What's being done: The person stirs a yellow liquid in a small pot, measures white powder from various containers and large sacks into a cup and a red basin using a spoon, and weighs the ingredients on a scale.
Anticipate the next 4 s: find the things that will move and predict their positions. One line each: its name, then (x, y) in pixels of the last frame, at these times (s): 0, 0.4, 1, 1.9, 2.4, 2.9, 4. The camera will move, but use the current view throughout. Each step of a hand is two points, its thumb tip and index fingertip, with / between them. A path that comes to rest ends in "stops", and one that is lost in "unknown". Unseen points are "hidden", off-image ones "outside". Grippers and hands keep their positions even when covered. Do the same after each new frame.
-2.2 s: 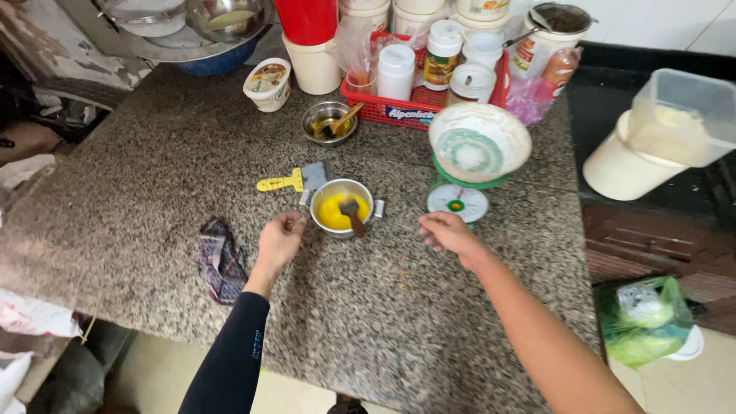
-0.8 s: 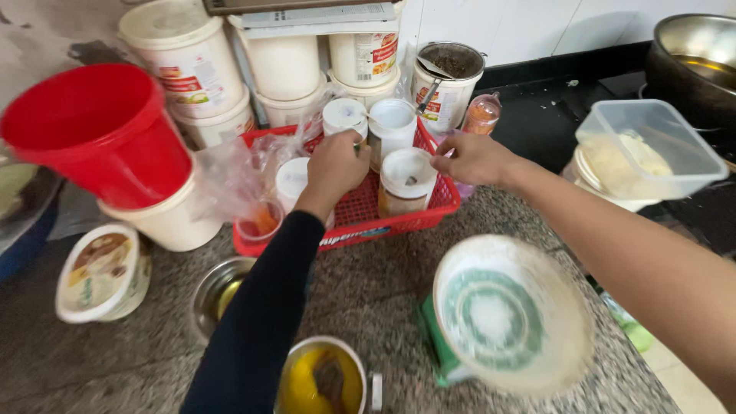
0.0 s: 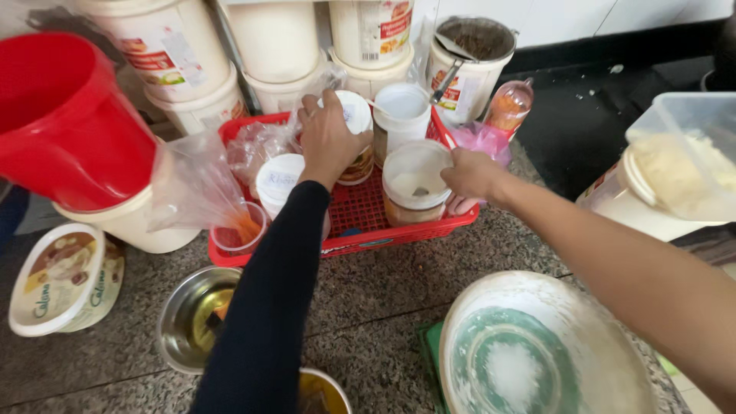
white jar with orange and green label: (353, 144) (290, 121) outside outside stops
round white screw lid: (350, 112) (244, 52) outside outside stops
open white tub with brown label: (415, 184) (418, 146) outside outside stops
small open white tub: (401, 117) (401, 117) (401, 117) (401, 117) (391, 118) (382, 145) outside
wide white plastic soup spoon: (377, 106) hidden hidden hidden (366, 109) (359, 152) outside
left hand: (366, 134)/(332, 97) (309, 97)/(225, 39) outside (277, 324)/(271, 284) (407, 140)/(401, 110) (384, 166)/(384, 168) outside
right hand: (446, 173)/(448, 179) (479, 122)/(472, 134) outside (414, 335)/(412, 293) (499, 171)/(497, 158) (522, 177)/(514, 166) outside

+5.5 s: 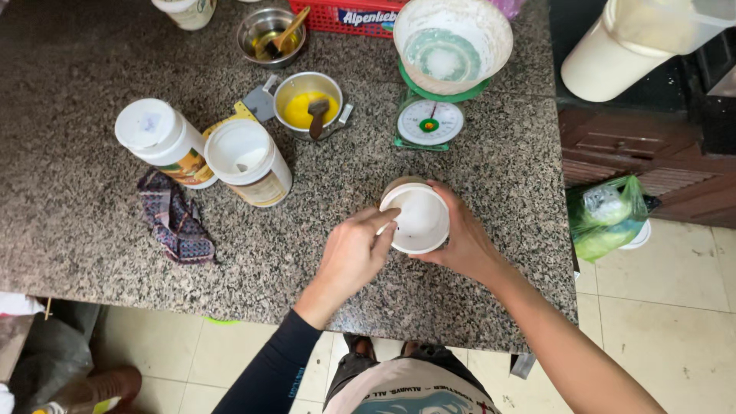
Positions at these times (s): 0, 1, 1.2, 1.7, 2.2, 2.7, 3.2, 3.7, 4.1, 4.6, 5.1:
small open white tub: (414, 216) (418, 217) (417, 214) (424, 191) (425, 193) (425, 193) (428, 190) (426, 191) (418, 207) (421, 189) (426, 186)
wide white plastic soup spoon: (393, 224) (417, 221) (417, 219) (388, 192) (390, 83) (440, 36) (454, 30) (404, 128) (404, 212) (391, 185) (414, 27)
left hand: (391, 228)/(396, 213) (411, 234)/(415, 222) (407, 229)/(413, 216) (344, 197)/(359, 188) (334, 90)/(349, 80) (430, 38)/(433, 30) (435, 59)/(447, 45) (371, 128)/(383, 125) (401, 213)/(403, 201) (356, 188)/(366, 177) (393, 28)/(399, 17)
right hand: (413, 258)/(434, 183) (421, 258)/(434, 180) (419, 256)/(434, 178) (417, 229)/(444, 161) (476, 171)/(493, 137) (505, 131)/(500, 118) (434, 217)/(458, 140) (428, 222)/(450, 152) (426, 249)/(435, 170) (422, 227)/(443, 153) (492, 136)/(493, 118)

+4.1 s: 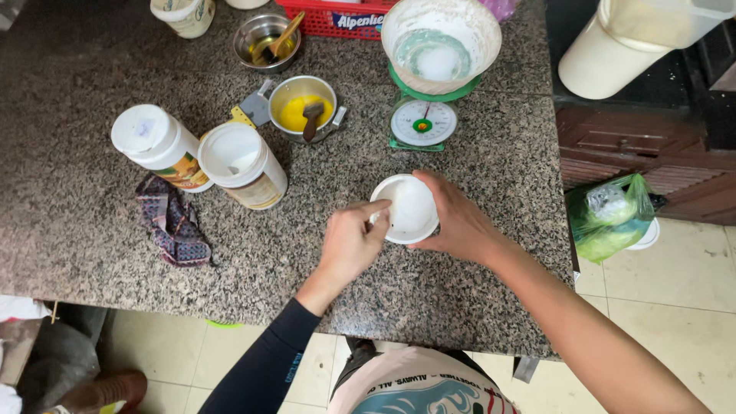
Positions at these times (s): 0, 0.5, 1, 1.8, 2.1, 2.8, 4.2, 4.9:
small open white tub: (405, 208) (408, 190) (413, 187) (413, 187) (413, 187) (413, 187) (358, 172) outside
wide white plastic soup spoon: (389, 213) (376, 187) (394, 28) (409, 29) (412, 45) (391, 37) (346, 138) outside
left hand: (385, 214)/(387, 203) (339, 190)/(350, 180) (367, 35)/(373, 24) (389, 38)/(391, 26) (398, 50)/(400, 39) (336, 49)/(348, 37) (318, 150)/(315, 153) outside
right hand: (413, 249)/(419, 171) (409, 227)/(428, 154) (475, 136)/(476, 118) (466, 144)/(461, 133) (465, 147)/(460, 137) (442, 176)/(451, 147) (436, 156)/(433, 104) outside

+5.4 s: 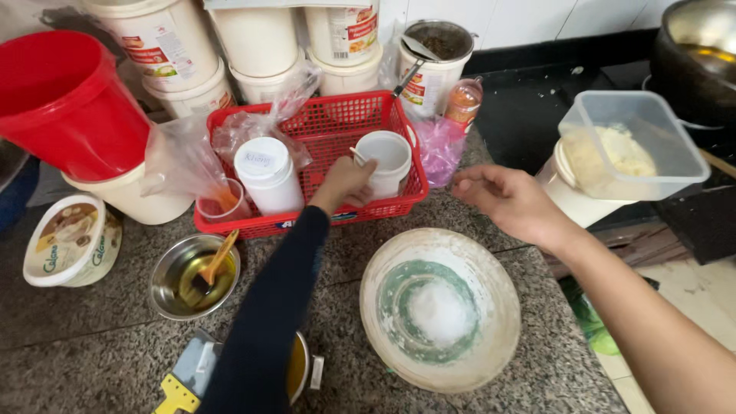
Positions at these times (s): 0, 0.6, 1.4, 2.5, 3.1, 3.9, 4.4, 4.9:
wide white plastic soup spoon: (360, 156) (373, 184) (403, 248) stops
left hand: (371, 166)/(368, 180) (165, 353)/(161, 323) outside outside outside outside outside outside
right hand: (462, 188)/(455, 183) (318, 340)/(309, 327) outside outside outside outside outside outside

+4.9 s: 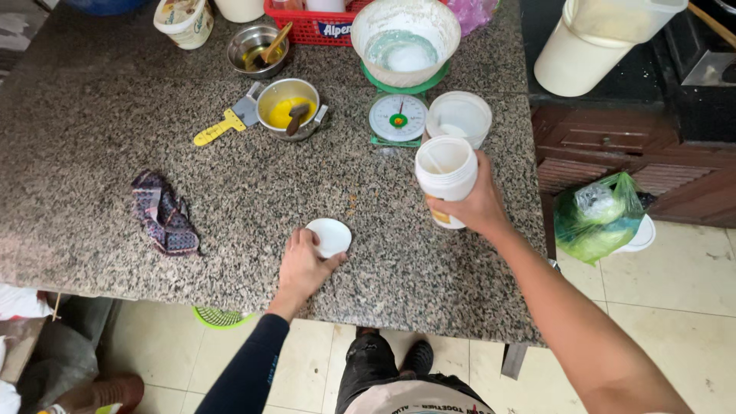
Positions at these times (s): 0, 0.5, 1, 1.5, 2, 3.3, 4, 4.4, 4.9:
white jar with orange and green label: (447, 184) (441, 181) (474, 172) (473, 142) (452, 64) (405, 159) (392, 162) (389, 162) (390, 137)
thin white plastic spoon: (436, 163) (424, 170) (446, 147) (430, 131) (410, 35) (377, 36) (353, 132) (366, 160) (362, 131)
left hand: (344, 257)/(315, 241) (415, 180)/(408, 163) (430, 147)/(425, 146) (416, 127)/(416, 126) (363, 32)/(369, 45) (367, 36)/(364, 37) (336, 128)/(334, 132) (362, 154)/(358, 160) (327, 129)/(333, 138)
right hand: (430, 204)/(469, 149) (429, 219)/(454, 141) (461, 216)/(492, 137) (462, 192)/(494, 105) (431, 99)/(478, 24) (390, 184)/(426, 127) (387, 203)/(406, 134) (391, 207)/(397, 132) (382, 175)/(417, 101)

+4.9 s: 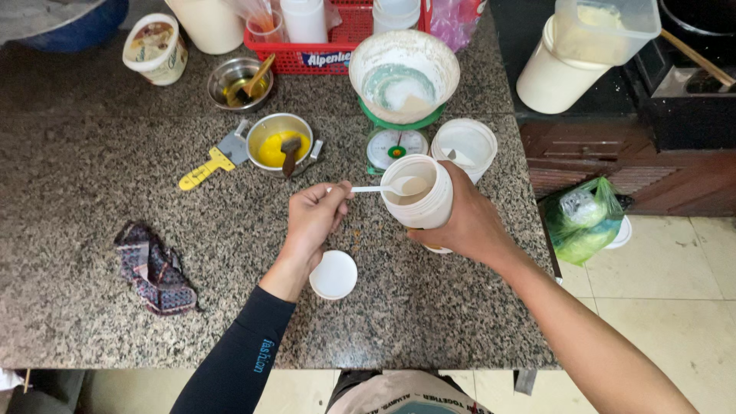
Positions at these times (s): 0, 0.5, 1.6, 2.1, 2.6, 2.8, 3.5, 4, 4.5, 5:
white jar with orange and green label: (422, 204) (404, 166) (401, 169) (412, 180) (419, 223) (418, 242) (415, 240) (407, 237) (400, 241) (399, 253)
round white screw lid: (332, 275) (332, 275) (332, 275) (332, 275) (332, 275) (332, 275) (332, 275) (339, 266) (381, 233) (380, 249)
thin white plastic spoon: (382, 187) (366, 80) (373, 67) (372, 106) (382, 210) (383, 217) (406, 236) (392, 235) hidden hidden
left hand: (346, 188)/(352, 197) (326, 75)/(330, 90) (343, 59)/(345, 75) (333, 102)/(337, 116) (365, 212)/(364, 207) (365, 219)/(362, 213) (389, 227)/(388, 213) (353, 284)/(350, 236) (402, 256)/(377, 204) (382, 285)/(402, 230)
right hand: (409, 235)/(438, 158) (386, 188)/(427, 127) (386, 194)/(422, 136) (393, 204)/(437, 144) (404, 254)/(434, 181) (407, 271)/(427, 202) (408, 277)/(423, 203) (403, 268)/(419, 199) (398, 280)/(402, 210) (399, 291)/(399, 215)

